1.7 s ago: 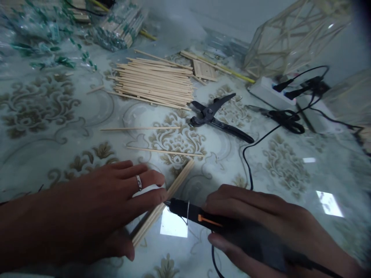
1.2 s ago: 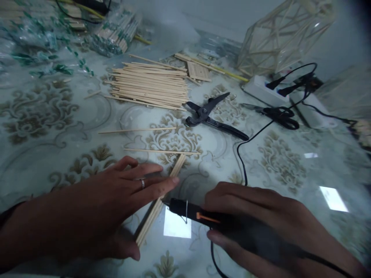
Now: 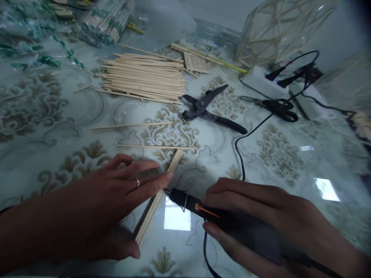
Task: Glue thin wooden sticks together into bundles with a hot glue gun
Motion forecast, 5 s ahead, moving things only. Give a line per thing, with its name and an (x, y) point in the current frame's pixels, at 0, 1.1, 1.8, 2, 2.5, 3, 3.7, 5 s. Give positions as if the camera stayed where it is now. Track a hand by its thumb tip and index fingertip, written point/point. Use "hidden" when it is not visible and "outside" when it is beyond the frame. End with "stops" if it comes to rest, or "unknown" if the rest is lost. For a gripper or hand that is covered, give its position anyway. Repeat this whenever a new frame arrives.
black hot glue gun: (232, 224) (222, 244) (235, 218) (234, 218) (230, 225) (223, 239) (221, 240) (220, 244)
left hand: (137, 236)/(171, 177) (139, 241)/(173, 177) (136, 240)/(169, 169) (134, 240)/(169, 168) (136, 240)/(169, 169) (139, 244)/(170, 169) (138, 247)/(169, 172) (140, 247)/(169, 172)
right hand: (203, 218)/(204, 220) (200, 238)/(196, 241) (206, 214)/(206, 214) (204, 210)/(205, 213) (204, 219)/(203, 223) (200, 235)/(197, 231) (196, 238)/(195, 232) (194, 243)/(195, 239)

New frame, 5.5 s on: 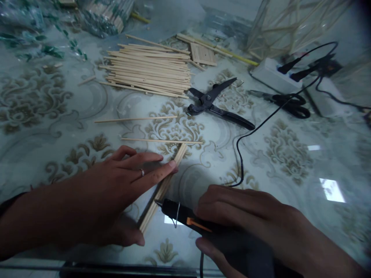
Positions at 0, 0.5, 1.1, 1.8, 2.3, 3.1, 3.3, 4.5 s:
black hot glue gun: (224, 238) (223, 240) (223, 241) (221, 243) (220, 243) (221, 245) stops
left hand: (141, 236)/(173, 166) (142, 237)/(174, 167) (139, 231)/(173, 165) (139, 231)/(174, 167) (144, 232)/(176, 168) (137, 220)/(174, 168) (139, 221)/(176, 169) (140, 223)/(176, 169)
right hand: (196, 234)/(196, 231) (202, 232)/(196, 233) (203, 234)/(200, 239) (196, 239)/(194, 241) (196, 241)/(191, 238) (197, 240)/(188, 238) (200, 244)/(190, 241) (195, 247)/(190, 244)

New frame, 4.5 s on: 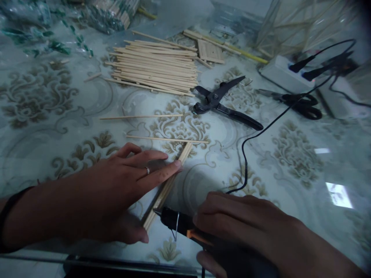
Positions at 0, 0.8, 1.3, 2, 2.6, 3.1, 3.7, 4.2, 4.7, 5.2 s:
black hot glue gun: (225, 249) (219, 253) (219, 253) (224, 248) (226, 241) (224, 243) (220, 253) (229, 237) (235, 227) (230, 237)
right hand: (200, 247)/(194, 244) (188, 247)/(191, 252) (198, 243)/(190, 248) (204, 237)/(193, 240) (200, 235)/(196, 231) (207, 240)/(191, 233) (199, 245)/(192, 248) (206, 237)/(198, 221) (208, 219)/(209, 220) (198, 228)/(202, 231)

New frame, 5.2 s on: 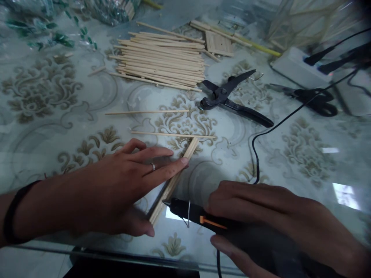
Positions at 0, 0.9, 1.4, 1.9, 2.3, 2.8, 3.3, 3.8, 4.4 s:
black hot glue gun: (239, 235) (236, 237) (238, 234) (226, 242) (226, 222) (230, 217) (233, 223) (229, 216) (238, 222)
narrow bundle of glued wooden sticks: (173, 181) (173, 182) (173, 182) (171, 182) (168, 162) (169, 156) stops
single thin wooden stick: (173, 135) (173, 135) (173, 135) (172, 133) (169, 113) (168, 106) stops
left hand: (150, 222)/(184, 165) (150, 220)/(185, 164) (149, 219)/(185, 164) (153, 223)/(183, 165) (156, 195)/(175, 157) (159, 198)/(176, 149) (155, 192)/(175, 150) (143, 164)/(173, 151) (148, 160)/(175, 150)
right hand: (205, 225)/(209, 228) (206, 229)/(208, 232) (206, 223)/(213, 233) (209, 235)/(201, 242) (208, 219)/(204, 222) (205, 210)/(208, 216) (206, 215)/(209, 222) (209, 214)/(215, 224) (206, 215)/(214, 221)

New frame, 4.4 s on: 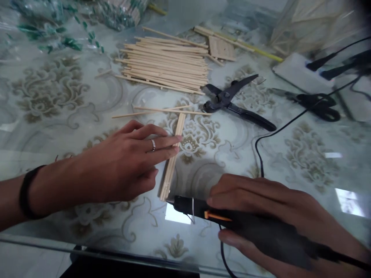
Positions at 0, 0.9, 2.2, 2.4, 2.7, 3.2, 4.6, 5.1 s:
black hot glue gun: (243, 225) (240, 226) (239, 225) (243, 218) (242, 216) (239, 215) (240, 223) (239, 225)
left hand: (152, 161)/(179, 152) (154, 163)/(181, 152) (153, 164)/(180, 152) (152, 165)/(180, 153) (153, 165)/(180, 153) (154, 163)/(180, 152) (159, 167)/(180, 152) (159, 168)/(180, 153)
right hand: (211, 217)/(219, 223) (208, 220)/(213, 223) (209, 216)/(213, 220) (214, 212)/(215, 213) (215, 211)/(218, 211) (212, 206)/(212, 206) (191, 215)/(200, 216) (209, 212)/(213, 221)

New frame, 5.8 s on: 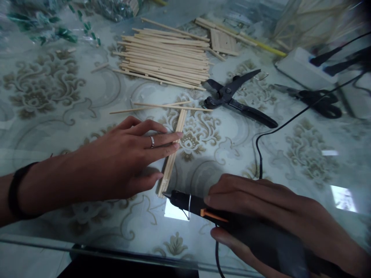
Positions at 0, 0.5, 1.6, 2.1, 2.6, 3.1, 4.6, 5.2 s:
black hot glue gun: (240, 226) (240, 227) (239, 219) (239, 214) (240, 205) (239, 214) (235, 226) (233, 228)
right hand: (207, 214)/(211, 218) (206, 215)/(209, 220) (208, 214)/(206, 207) (210, 206)/(212, 207) (212, 201)/(216, 200) (211, 209)/(212, 210) (200, 213)/(200, 209) (210, 223)/(208, 218)

